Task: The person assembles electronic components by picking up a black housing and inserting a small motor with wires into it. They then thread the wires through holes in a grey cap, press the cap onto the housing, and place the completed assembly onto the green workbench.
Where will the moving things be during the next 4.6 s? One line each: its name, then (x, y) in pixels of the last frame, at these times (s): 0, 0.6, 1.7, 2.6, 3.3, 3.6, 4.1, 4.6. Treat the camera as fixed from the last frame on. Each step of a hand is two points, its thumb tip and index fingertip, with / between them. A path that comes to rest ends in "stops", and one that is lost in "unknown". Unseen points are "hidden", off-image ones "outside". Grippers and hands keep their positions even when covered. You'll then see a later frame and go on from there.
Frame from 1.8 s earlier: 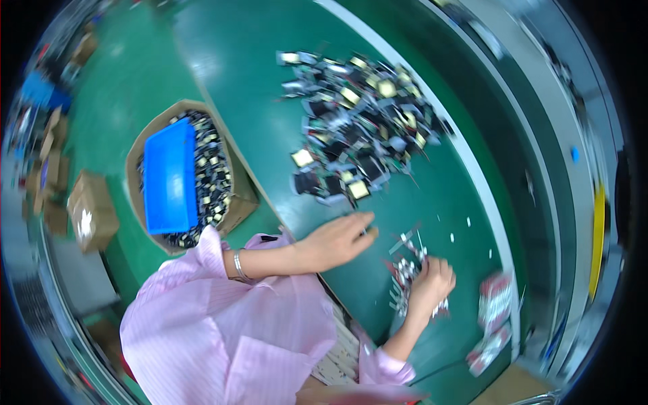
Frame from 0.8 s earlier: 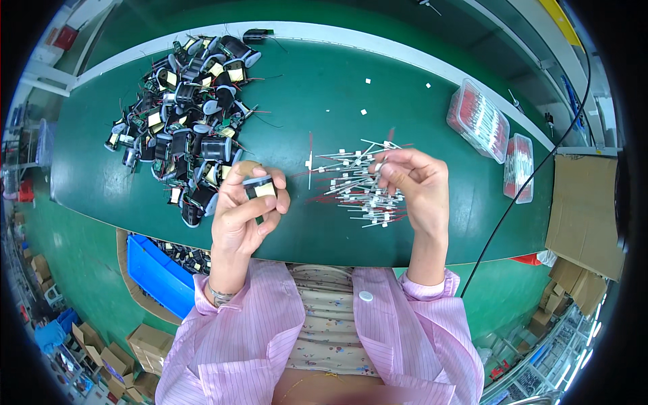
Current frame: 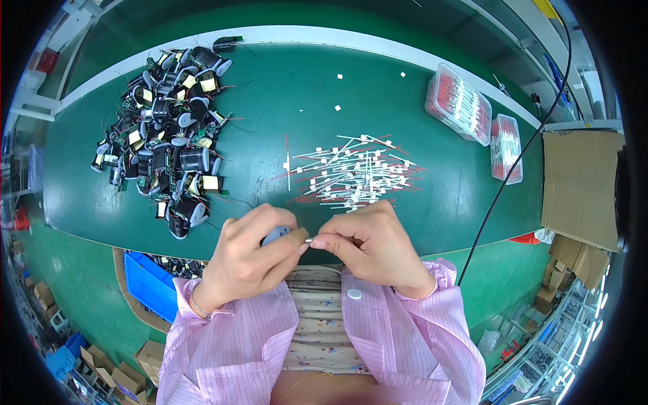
black housing with grey cap: (275, 237) (242, 243) (222, 266) (209, 270) (242, 267) (234, 260) (243, 251) (315, 76)
small motor with white shaft and red wires: (310, 241) (314, 242) (292, 278) (274, 280) (253, 263) (265, 249) (272, 247) (336, 87)
left hand: (296, 244)/(299, 238) (303, 248)/(309, 233) (303, 255)/(257, 213) (296, 253)/(253, 215) (307, 272)/(296, 229) (305, 275)/(296, 219) (304, 253)/(298, 219) (203, 185)/(186, 182)
right hand: (316, 239)/(322, 237) (320, 245)/(317, 238) (311, 259)/(318, 249) (305, 257)/(313, 250) (320, 264)/(314, 239) (327, 239)/(325, 225) (329, 235)/(325, 230) (362, 86)/(361, 83)

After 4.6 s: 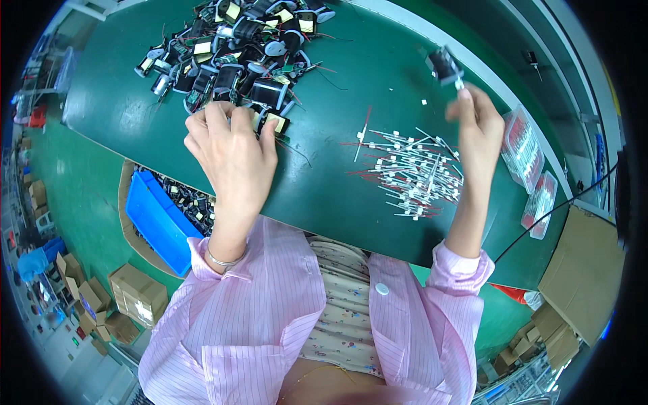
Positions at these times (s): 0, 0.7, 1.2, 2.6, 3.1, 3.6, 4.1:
black housing with grey cap: (443, 66) (490, 50) stops
black housing with grey cap: (275, 124) (300, 160) (359, 163) (369, 212) (358, 205) (356, 213) (356, 216)
small motor with white shaft and red wires: (460, 86) (500, 63) stops
small motor with white shaft and red wires: hidden (407, 125) (424, 197) (458, 217) (443, 220) (441, 224) (420, 236)
left hand: (266, 123)/(249, 113) (298, 156)/(297, 139) (378, 204)/(376, 202) (356, 214)/(389, 163) (357, 211)/(387, 169) (353, 211)/(385, 165) (356, 218)/(381, 168)
right hand: (460, 92)/(456, 89) (398, 125)/(393, 118) (392, 205)/(392, 188) (399, 221)/(417, 211) (394, 225)/(405, 217) (391, 226)/(398, 217) (373, 223)/(388, 212)

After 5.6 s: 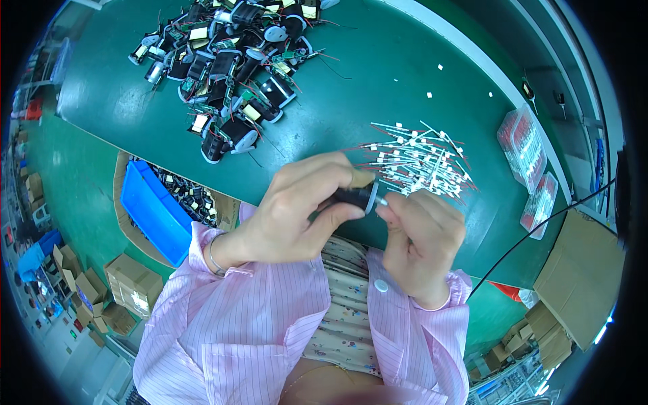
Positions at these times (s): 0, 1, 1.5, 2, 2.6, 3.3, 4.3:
black housing with grey cap: (358, 195) (488, 35) stops
black housing with grey cap: hidden (322, 139) (335, 145) (348, 206) (361, 207) (362, 232) (360, 234)
small motor with white shaft and red wires: (382, 201) (476, 34) stops
small motor with white shaft and red wires: hidden (401, 114) (417, 198) (403, 230) (466, 216) (438, 262) (428, 268)
left hand: (352, 211)/(368, 181) (303, 121)/(333, 99) (341, 155)/(364, 136) (375, 230)/(375, 230) (375, 229)/(388, 163) (373, 271)/(390, 169) (376, 265)/(387, 171)
right hand: (382, 211)/(384, 206) (412, 124)/(412, 114) (423, 199)/(425, 182) (401, 234)/(408, 221) (420, 222)/(433, 208) (395, 245)/(412, 236) (390, 248)/(407, 239)

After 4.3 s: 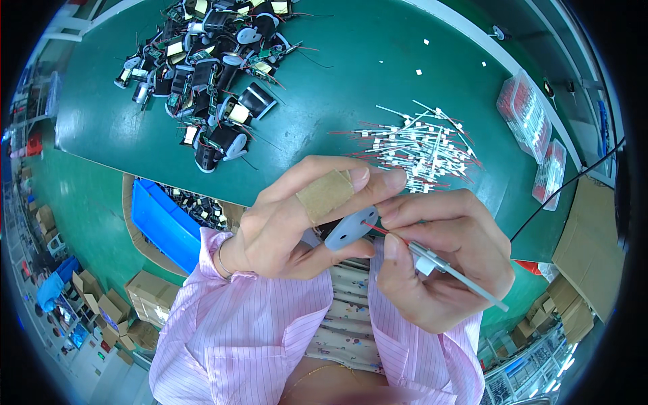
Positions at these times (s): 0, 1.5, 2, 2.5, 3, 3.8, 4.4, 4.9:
black housing with grey cap: (348, 228) (346, 228) (348, 227) (347, 229) (345, 214) (312, 212) (434, 18) (484, 15)
black housing with grey cap: (257, 100) (257, 100) (257, 100) (257, 100) (257, 100) (257, 100) (274, 105) (291, 110)
small motor with white shaft and red wires: (427, 259) (422, 255) (416, 256) (415, 259) (391, 240) (347, 212) (443, 43) (493, 31)
left hand: (375, 258)/(364, 157) (373, 240)/(357, 173) (370, 242)/(360, 169) (365, 241)/(366, 171) (365, 251)/(364, 173) (361, 238)/(364, 195) (262, 111)/(259, 81) (245, 94)/(301, 81)
right hand: (384, 240)/(401, 229) (380, 235)/(396, 227) (381, 236)/(392, 226) (380, 240)/(392, 231) (372, 230)/(392, 200) (386, 215)/(386, 199) (450, 73)/(455, 69) (387, 125)/(386, 117)

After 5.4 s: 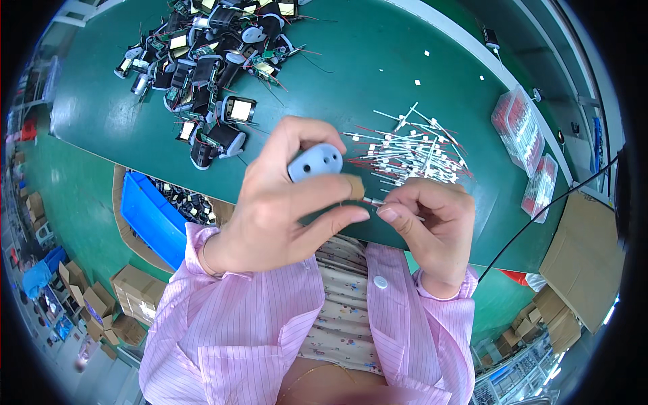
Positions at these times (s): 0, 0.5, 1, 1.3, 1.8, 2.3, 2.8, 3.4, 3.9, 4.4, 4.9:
black housing with grey cap: (314, 164) (302, 166) (331, 207) (341, 218) (336, 220) (337, 216) (332, 221) (332, 200) (400, 74) (439, 29) (439, 29)
black housing with grey cap: (239, 109) (239, 109) (239, 109) (239, 109) (239, 109) (239, 109) (239, 109) (239, 109) (239, 109) (260, 128) (295, 134)
small motor with white shaft and red wires: (377, 204) (403, 214) (451, 221) (434, 238) (411, 247) (382, 221) (365, 226) (353, 205) (422, 86) (451, 51) (451, 51)
small motor with white shaft and red wires: hidden hidden hidden hidden hidden hidden hidden hidden hidden (351, 130) (379, 193)
left hand: (358, 214)/(345, 195) (334, 214)/(338, 206) (353, 220)/(358, 151) (360, 223)/(347, 138) (358, 224)/(342, 148) (349, 237)/(369, 177) (356, 249)/(357, 194) (349, 216)/(347, 176) (234, 104)/(219, 101) (276, 125)/(253, 106) (331, 187)/(339, 127)
right hand: (376, 208)/(384, 207) (396, 234)/(406, 224) (396, 224)/(411, 208) (392, 231)/(402, 221) (377, 234)/(387, 223) (391, 241)/(392, 213) (391, 240)/(392, 212) (373, 224)/(379, 210) (433, 96)/(430, 94) (363, 133)/(360, 123) (384, 195)/(387, 200)

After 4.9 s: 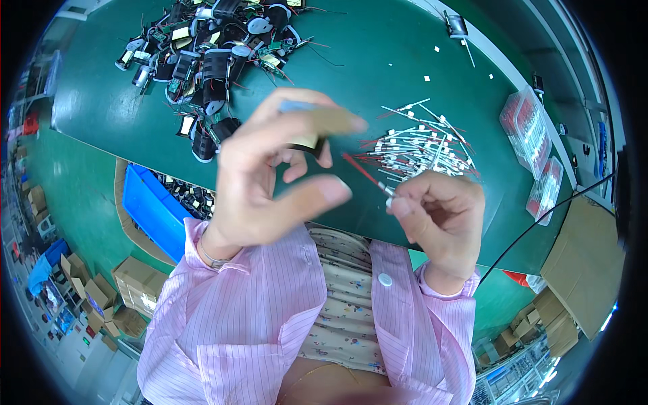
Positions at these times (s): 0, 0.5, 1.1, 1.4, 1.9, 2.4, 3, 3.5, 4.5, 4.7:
black housing with grey cap: (304, 130) (331, 161) (333, 167) (343, 197) (347, 219) (342, 219) hidden hidden (343, 204) (346, 206)
small motor with white shaft and red wires: (389, 193) (394, 215) (451, 226) (461, 213) (461, 250) (447, 263) (430, 271) (413, 279) (386, 212) (378, 206)
left hand: (341, 186)/(351, 124) (357, 220)/(358, 208) (355, 224)/(369, 199) (351, 216)/(344, 141) (360, 231)/(363, 190) (357, 228)/(356, 189) unknown
right hand: (394, 196)/(397, 201) (400, 228)/(401, 231) (395, 223)/(405, 208) (413, 213)/(418, 200) (410, 233)/(419, 223) (397, 238)/(410, 223) (381, 241)/(398, 227) (380, 237)/(388, 229) (395, 212)/(396, 197) (373, 229)/(377, 218)

